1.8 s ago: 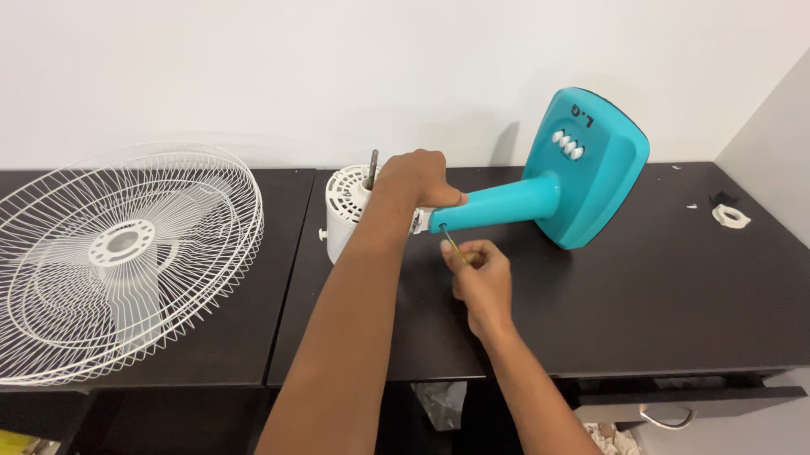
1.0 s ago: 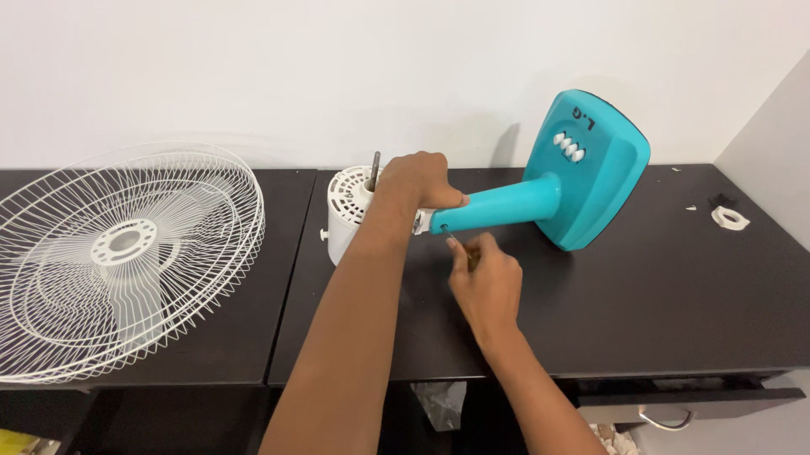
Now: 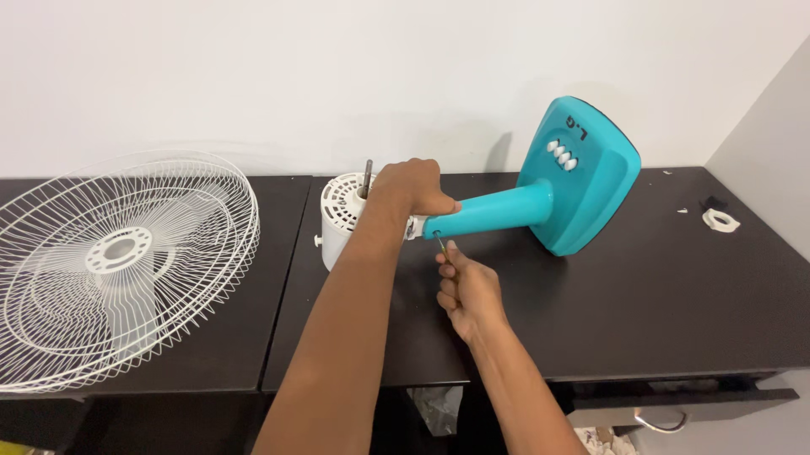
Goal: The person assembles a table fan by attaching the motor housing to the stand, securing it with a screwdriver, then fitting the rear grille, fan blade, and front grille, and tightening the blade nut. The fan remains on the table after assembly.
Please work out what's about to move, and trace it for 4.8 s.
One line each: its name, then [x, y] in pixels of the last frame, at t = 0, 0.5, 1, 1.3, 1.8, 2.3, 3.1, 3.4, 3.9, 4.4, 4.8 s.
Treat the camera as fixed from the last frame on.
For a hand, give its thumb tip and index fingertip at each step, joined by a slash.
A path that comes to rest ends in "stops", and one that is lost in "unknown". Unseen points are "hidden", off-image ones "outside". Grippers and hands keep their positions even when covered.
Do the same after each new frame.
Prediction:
yellow-handled screwdriver: [447, 255] [453, 257] [459, 265] [456, 270] [460, 270] [449, 265] [445, 271] [451, 269] [444, 264] [491, 261] [487, 277]
left hand: [453, 213]/[427, 197] [453, 214]/[428, 196] [455, 216]/[428, 200] [457, 216]/[431, 197] [452, 216]/[426, 200] [453, 216]/[427, 200] [454, 215]/[427, 200] [452, 214]/[425, 202] [453, 215]/[425, 203] [445, 245]/[422, 217] [420, 244]/[425, 229]
right hand: [452, 247]/[442, 263] [450, 247]/[446, 265] [446, 249]/[453, 260] [455, 247]/[446, 259] [445, 249]/[452, 256] [451, 244]/[439, 266] [446, 252]/[433, 266] [435, 255]/[440, 261] [447, 250]/[433, 268] [495, 258]/[478, 270] [498, 255]/[478, 253]

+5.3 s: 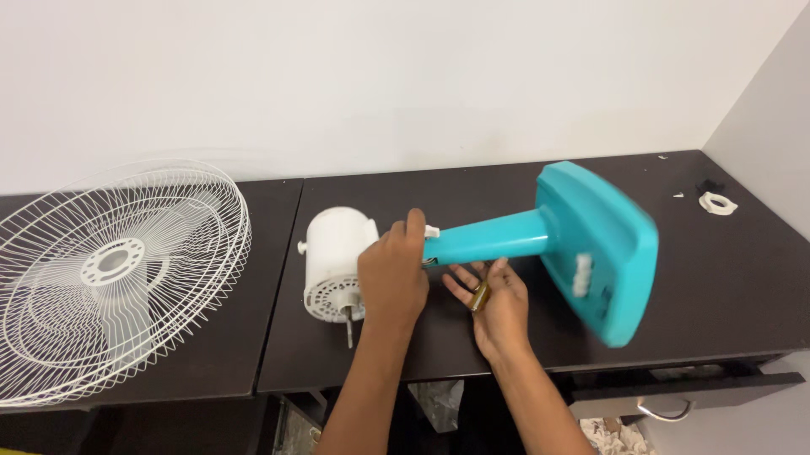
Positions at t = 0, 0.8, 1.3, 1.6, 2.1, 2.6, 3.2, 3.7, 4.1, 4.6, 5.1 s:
teal fan stand with white motor housing: [491, 239] [481, 238] [480, 237] [480, 238] [471, 219] [471, 216] [464, 193] [463, 190] [458, 195] [467, 197] [479, 189]
yellow-handled screwdriver: [482, 292] [484, 289] [481, 293] [472, 281] [476, 267] [482, 268] [501, 268] [520, 270] [515, 276] [487, 296] [487, 296]
left hand: [411, 260]/[417, 232] [387, 229]/[393, 220] [419, 266]/[421, 236] [410, 255]/[417, 237] [420, 270]/[398, 224] [416, 271]/[385, 218] [416, 245]/[391, 198] [418, 243]/[391, 198] [385, 176]/[372, 173] [360, 283]/[328, 214] [368, 245]/[343, 195]
right hand: [504, 253]/[474, 248] [500, 250]/[472, 246] [487, 253]/[472, 250] [487, 252]/[465, 253] [481, 219]/[474, 235] [481, 210]/[475, 226] [477, 260]/[494, 242] [491, 266]/[510, 257] [495, 268]/[513, 250] [488, 213]/[493, 209] [487, 190]/[490, 183]

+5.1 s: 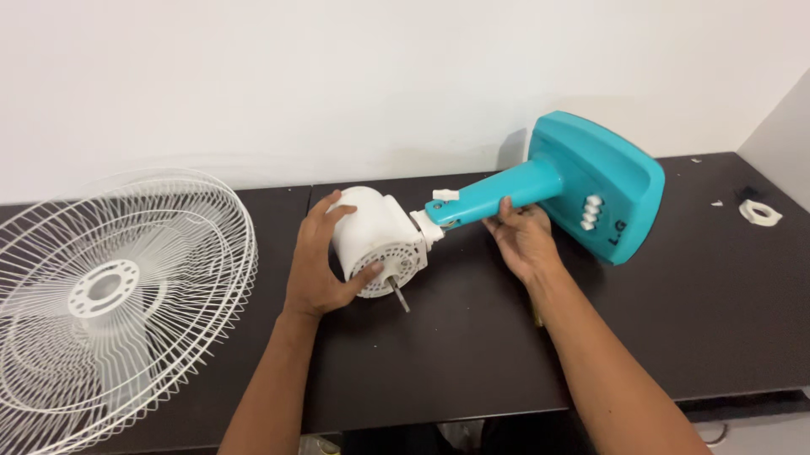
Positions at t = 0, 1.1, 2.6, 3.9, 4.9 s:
teal fan stand with white motor housing: [494, 195] [500, 200] [501, 206] [496, 212] [474, 243]
left hand: [381, 263]/[350, 209] [359, 220]/[350, 198] [371, 238]/[342, 199] [368, 236]/[341, 201] [198, 209]/[189, 212]
right hand: [502, 195]/[502, 187] [511, 192]/[498, 197] [514, 197]/[511, 198] [496, 199]/[485, 243] [334, 280]/[356, 295]

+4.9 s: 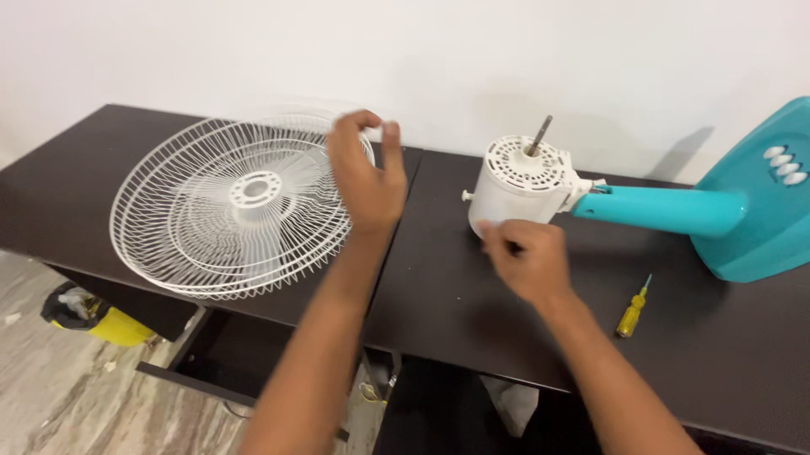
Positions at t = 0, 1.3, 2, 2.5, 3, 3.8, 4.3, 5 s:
white wire rear grille with perforated hub: [256, 188] [256, 182] [370, 80] [527, 95] [557, 140] [530, 168] stops
left hand: [393, 124]/[381, 126] [104, 214]/[104, 212] [172, 80]/[164, 91] [355, 79]/[340, 75] [405, 122]/[394, 116] [394, 152]/[385, 151] [387, 141]/[380, 141] [390, 142]/[381, 134]
right hand: [482, 223]/[495, 244] [366, 193]/[374, 187] [536, 110]/[566, 100] [724, 158]/[752, 141] [731, 208]/[763, 199] [684, 226]/[712, 221] [690, 220]/[710, 220] [714, 236]/[676, 238]

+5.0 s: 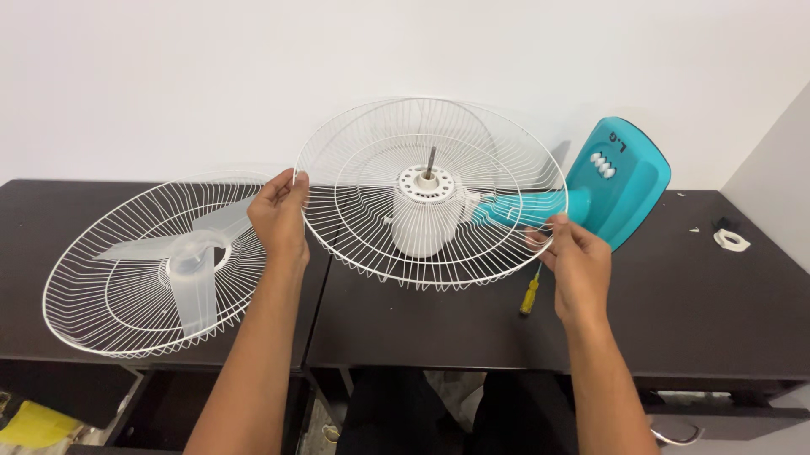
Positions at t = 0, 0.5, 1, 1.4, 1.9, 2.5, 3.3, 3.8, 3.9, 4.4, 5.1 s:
white wire rear grille with perforated hub: [427, 183] [429, 186] [425, 185] [425, 186] [411, 191] stops
white plastic lock nut: [730, 240] [730, 240] [730, 240] [730, 240] [730, 240] [730, 240] [739, 237] [720, 245] [715, 249] [686, 268] [672, 265]
left hand: [304, 176]/[297, 170] [308, 181]/[296, 171] [303, 190]/[296, 192] [292, 188]/[289, 197] [388, 126]/[373, 128] [768, 272]/[762, 244] [721, 251]/[731, 236] [708, 257]/[710, 248] [707, 257]/[706, 248] [686, 270]/[687, 266] [675, 296]/[686, 272]
right hand: [561, 216]/[541, 223] [567, 212]/[560, 220] [563, 207]/[551, 214] [577, 207]/[561, 214] [614, 196]/[603, 203] [737, 253]/[750, 251] [745, 238]/[754, 233] [715, 252]/[732, 243] [709, 260]/[726, 247] [685, 283]/[698, 263] [671, 284]/[683, 260]

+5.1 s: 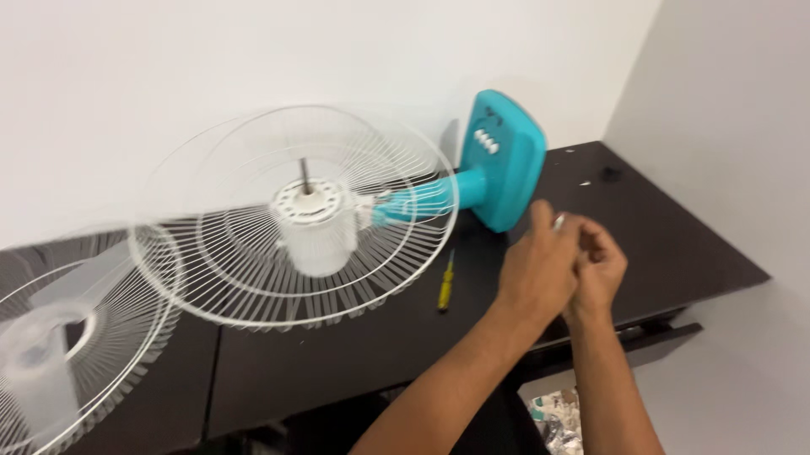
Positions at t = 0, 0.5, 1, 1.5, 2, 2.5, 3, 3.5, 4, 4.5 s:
white wire rear grille with perforated hub: [309, 200] [309, 200] [306, 209] [325, 234] [319, 250] [319, 253] [319, 248] [314, 232] [305, 222] [306, 209]
white plastic lock nut: [561, 224] [318, 150] [293, 193] [313, 223] [309, 245] [309, 253] [311, 248] [308, 223] [299, 212] [299, 193]
left hand: [568, 252]/[571, 228] [331, 156]/[313, 119] [283, 150]/[288, 163] [299, 203]/[307, 194] [293, 225]/[301, 206] [316, 241]/[312, 228] [310, 258]/[307, 253] [298, 202]/[298, 204] [298, 189]/[297, 188] [280, 170]/[289, 171]
right hand: [564, 241]/[569, 217] [327, 153]/[321, 135] [298, 186]/[294, 178] [317, 209]/[312, 196] [318, 232]/[306, 214] [325, 229]/[314, 217] [322, 228]/[309, 216] [317, 227]/[306, 200] [299, 235]/[298, 194] [301, 200]/[302, 175]

